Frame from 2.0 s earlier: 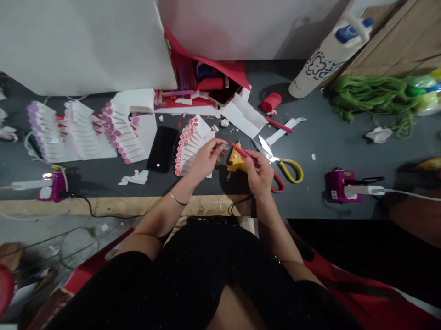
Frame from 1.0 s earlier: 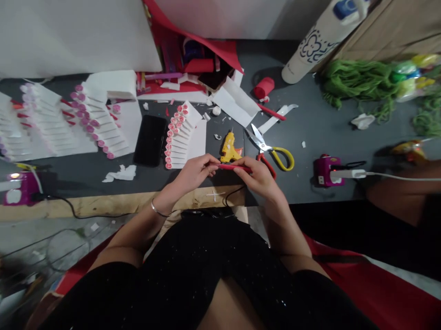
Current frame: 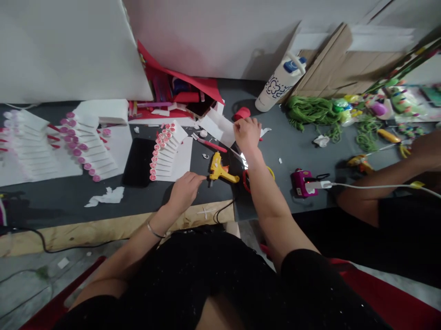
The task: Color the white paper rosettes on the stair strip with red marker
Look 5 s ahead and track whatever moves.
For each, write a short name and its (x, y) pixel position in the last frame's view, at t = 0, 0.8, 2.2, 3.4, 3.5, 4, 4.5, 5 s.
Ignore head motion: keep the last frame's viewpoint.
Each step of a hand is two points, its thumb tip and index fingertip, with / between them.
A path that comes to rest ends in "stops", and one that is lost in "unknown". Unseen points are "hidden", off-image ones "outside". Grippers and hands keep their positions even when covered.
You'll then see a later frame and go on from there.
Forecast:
white paper sheet: (219, 126) (226, 153) (193, 148) (206, 177) (211, 178) (207, 181) (208, 186) (198, 165)
scissors with red and yellow handles: (247, 168) (247, 168) (251, 169) (244, 172) (248, 170) (253, 171) (240, 177) (254, 184)
left hand: (199, 181)/(205, 180) (214, 169)/(210, 179) (173, 150)/(174, 136) (201, 164)/(211, 162) (203, 165)/(213, 164) (204, 171)/(209, 165) (204, 177)/(210, 174) (192, 163)/(196, 154)
right hand: (234, 126)/(233, 126) (250, 145)/(234, 143) (255, 183)/(253, 174) (227, 172)/(236, 157) (229, 172)/(236, 159) (233, 177)/(241, 162) (226, 180)/(219, 175) (251, 186)/(243, 180)

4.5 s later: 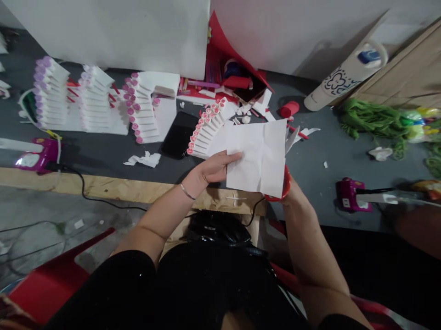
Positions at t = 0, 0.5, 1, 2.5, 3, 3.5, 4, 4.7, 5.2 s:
white paper sheet: (256, 158) (242, 139) (241, 134) (255, 144) (258, 138) (260, 143) (259, 142) (263, 146) (265, 148)
scissors with red and yellow handles: (288, 160) (305, 171) (282, 195) (278, 190) stops
left hand: (244, 155)/(251, 153) (231, 141)/(237, 132) (229, 137)/(234, 127) (263, 153)/(252, 145) (261, 150)/(252, 141) (264, 154)/(253, 141) (263, 153)/(254, 142) (265, 157)/(256, 146) (265, 161)/(256, 151)
right hand: (269, 162)/(256, 161) (301, 171)/(284, 168) (275, 203)/(266, 195) (277, 191)/(252, 192) (286, 190)/(257, 194) (283, 189)/(260, 197) (281, 188)/(259, 196) (281, 189)/(262, 198) unknown

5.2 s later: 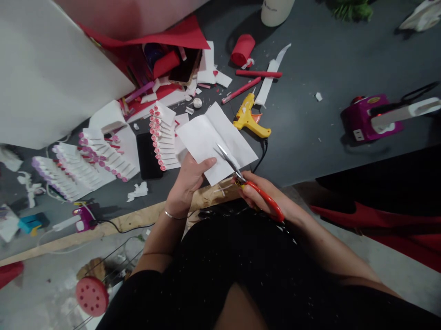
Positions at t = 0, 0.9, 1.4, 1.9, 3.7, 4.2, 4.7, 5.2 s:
left hand: (219, 159)/(212, 147) (220, 157)/(209, 137) (212, 145)/(205, 134) (219, 151)/(209, 137) (216, 143)/(206, 131) (210, 141)/(205, 141) (213, 142)/(205, 134) (214, 142)/(206, 140)

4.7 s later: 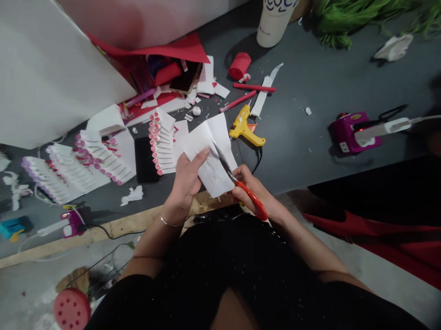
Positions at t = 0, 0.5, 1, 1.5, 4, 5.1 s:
white paper sheet: (209, 154) (208, 155) (208, 156) (213, 159) hidden (210, 92)
scissors with red and yellow handles: (236, 182) (237, 183) (236, 182) (236, 180) (266, 116) (267, 107)
narrow white paper strip: hidden hidden hidden hidden (221, 146) (208, 159)
right hand: (225, 190)/(234, 181) (223, 193)/(236, 180) (221, 195)/(235, 178) (221, 190)/(237, 175) (263, 125)/(270, 112) (241, 145)/(239, 139)

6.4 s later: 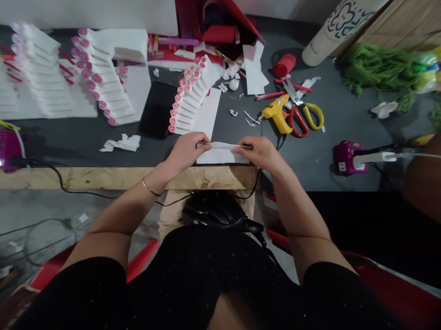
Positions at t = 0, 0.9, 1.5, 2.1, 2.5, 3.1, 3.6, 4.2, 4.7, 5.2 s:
left hand: (210, 147)/(209, 149) (203, 155)/(206, 157) (203, 160)/(202, 160) (207, 153)/(207, 156) (210, 150)/(210, 152) (210, 148)/(212, 152) (207, 149)/(210, 153) (208, 152)/(208, 156) (207, 150)/(208, 152) (207, 151)/(211, 150)
right hand: (231, 149)/(232, 152) (246, 153)/(238, 155) (252, 158)/(242, 158) (242, 150)/(241, 152) (234, 151)/(235, 151) (238, 147)/(237, 150) (245, 146)/(239, 152) (244, 152)/(239, 155) (240, 147)/(241, 150) (243, 148)/(238, 148)

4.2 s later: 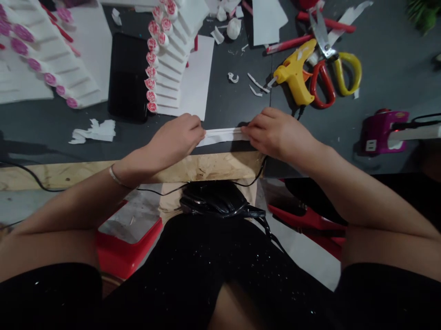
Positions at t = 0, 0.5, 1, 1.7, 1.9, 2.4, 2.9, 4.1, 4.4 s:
right hand: (245, 135)/(239, 137) (240, 127)/(241, 130) (243, 129)/(238, 128) (242, 127)/(238, 129) (245, 127)/(242, 133) (240, 126)/(240, 128) (244, 129)/(242, 128) (246, 135)/(246, 140) (242, 129)/(239, 129)

